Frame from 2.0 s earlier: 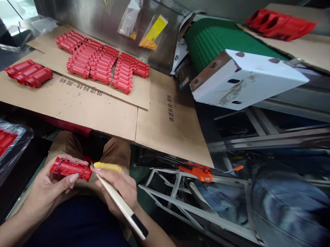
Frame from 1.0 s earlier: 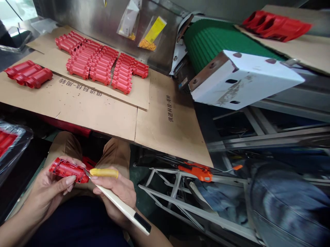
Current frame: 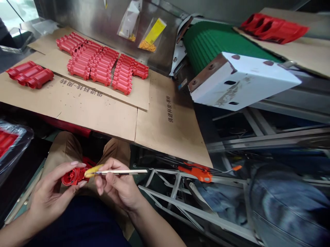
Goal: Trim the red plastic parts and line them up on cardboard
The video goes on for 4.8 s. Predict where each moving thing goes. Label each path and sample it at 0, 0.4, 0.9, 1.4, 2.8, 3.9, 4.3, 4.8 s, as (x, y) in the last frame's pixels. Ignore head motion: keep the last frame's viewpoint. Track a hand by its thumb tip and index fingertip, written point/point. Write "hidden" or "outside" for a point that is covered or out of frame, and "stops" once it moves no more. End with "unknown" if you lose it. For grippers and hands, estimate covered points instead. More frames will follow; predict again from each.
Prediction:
cream-handled utility knife: (120, 172) (122, 202) (120, 207) (117, 215) (120, 192) (119, 206) (125, 186) (125, 184)
red plastic tube part: (74, 176) (72, 169) (72, 170) (75, 171) (82, 177) (81, 179) (82, 184) (82, 183)
left hand: (84, 181)/(75, 166) (78, 169)/(70, 147) (77, 170)/(70, 149) (78, 170)/(76, 151) (79, 171)/(81, 158) (80, 174)/(78, 161) (82, 177)/(83, 161) (82, 180)/(84, 163)
right hand: (105, 178)/(101, 174) (95, 193)/(92, 181) (93, 193)/(89, 180) (91, 191)/(86, 182) (98, 178)/(94, 172) (95, 183)/(89, 176) (99, 177)/(94, 173) (98, 175)/(93, 172)

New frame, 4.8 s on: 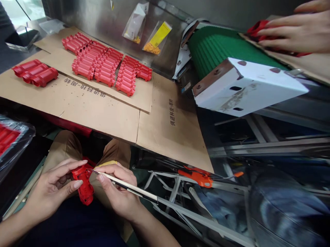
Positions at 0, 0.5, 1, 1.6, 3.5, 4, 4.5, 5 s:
cream-handled utility knife: (126, 185) (125, 196) (101, 213) (141, 183) (110, 170) (111, 213) (115, 209) (115, 210)
red plastic tube part: (83, 183) (83, 181) (76, 173) (74, 163) (54, 82) stops
red plastic tube part: (70, 46) (70, 46) (70, 46) (70, 46) (76, 163) (79, 167) (74, 165) (73, 169)
left hand: (83, 179)/(86, 163) (82, 175)/(83, 160) (82, 178)/(81, 163) (72, 156)/(75, 140) (68, 160)/(68, 166) (80, 158)/(79, 153) (74, 157)/(75, 150) (75, 158)/(82, 151)
right hand: (99, 176)/(94, 172) (98, 182)/(94, 176) (88, 186)/(84, 176) (129, 190)/(119, 191) (87, 163)/(90, 172) (86, 184)/(81, 181) (89, 195)/(84, 184) (86, 198)/(80, 189)

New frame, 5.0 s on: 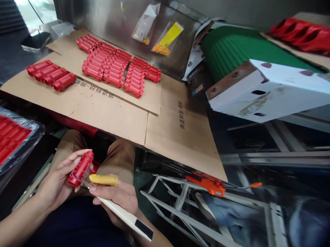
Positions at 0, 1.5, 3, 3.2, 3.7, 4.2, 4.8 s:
cream-handled utility knife: (124, 215) (127, 213) (119, 219) (115, 218) (129, 179) (121, 208) (120, 211)
left hand: (83, 158)/(89, 151) (82, 160)/(78, 152) (83, 165)/(76, 156) (83, 164)/(77, 156) (86, 167)/(81, 157) (87, 173)/(84, 169) (86, 172)/(83, 168)
right hand: (95, 200)/(89, 190) (100, 200)/(95, 192) (100, 189)/(94, 180) (99, 187)/(93, 180) (109, 183)/(106, 178) (98, 182)/(94, 175) (99, 185)/(96, 177)

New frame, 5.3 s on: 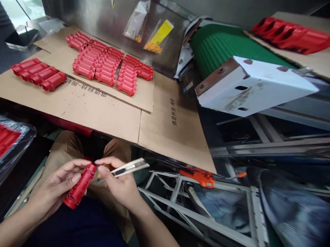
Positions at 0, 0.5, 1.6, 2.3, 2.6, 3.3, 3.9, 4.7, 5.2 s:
cream-handled utility knife: (126, 169) (121, 213) hidden (116, 215) (114, 214) (124, 200) (125, 186) (126, 174) (127, 168)
red plastic tube part: (80, 186) (69, 174) (72, 168) (70, 177) (69, 178) (78, 174) (68, 82) (63, 85) (63, 85)
red plastic tube part: (74, 42) (74, 42) (74, 42) (74, 42) (74, 42) (74, 42) (74, 42) (74, 28) (89, 161)
left hand: (80, 172)/(87, 163) (80, 171)/(75, 167) (80, 169)/(76, 170) (82, 176)/(76, 169) (82, 177)/(77, 169) (78, 172)/(74, 157) (77, 92)/(67, 84) (73, 31)/(71, 31) (89, 164)/(91, 155)
right hand: (100, 167)/(98, 168) (97, 187)/(93, 176) unknown

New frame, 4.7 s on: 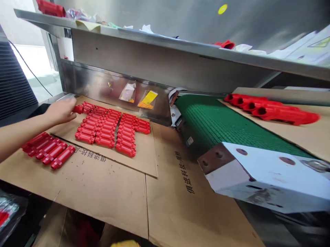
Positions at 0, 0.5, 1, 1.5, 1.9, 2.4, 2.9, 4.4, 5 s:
red plastic tube part: (77, 109) outside outside outside outside outside outside outside outside
left hand: (76, 113)/(75, 111) outside outside outside outside outside outside outside outside

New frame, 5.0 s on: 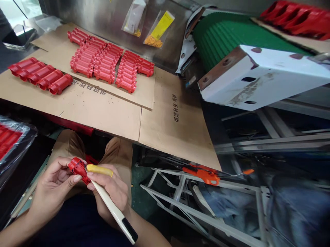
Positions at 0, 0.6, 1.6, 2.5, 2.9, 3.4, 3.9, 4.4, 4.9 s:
cream-handled utility knife: (114, 209) (120, 205) (122, 204) (122, 205) (116, 219) (123, 176) (109, 175) (116, 200) (115, 200)
red plastic tube part: (80, 170) (83, 173) (73, 168) (71, 169) (75, 166) (78, 170) (76, 168) (82, 175) (83, 176)
left hand: (81, 173)/(76, 167) (79, 173)/(74, 163) (82, 169)/(80, 162) (77, 172)/(77, 162) (79, 165)/(73, 151) (84, 173)/(76, 154) (81, 172)/(74, 155) (83, 172)/(80, 160) (82, 173)/(81, 160)
right hand: (91, 183)/(87, 176) (98, 180)/(94, 174) (92, 185)/(88, 175) (93, 186)/(90, 179) (94, 186)/(86, 179) (99, 173)/(97, 169) (100, 186)/(96, 185) (92, 183)/(87, 173) (91, 184)/(87, 173)

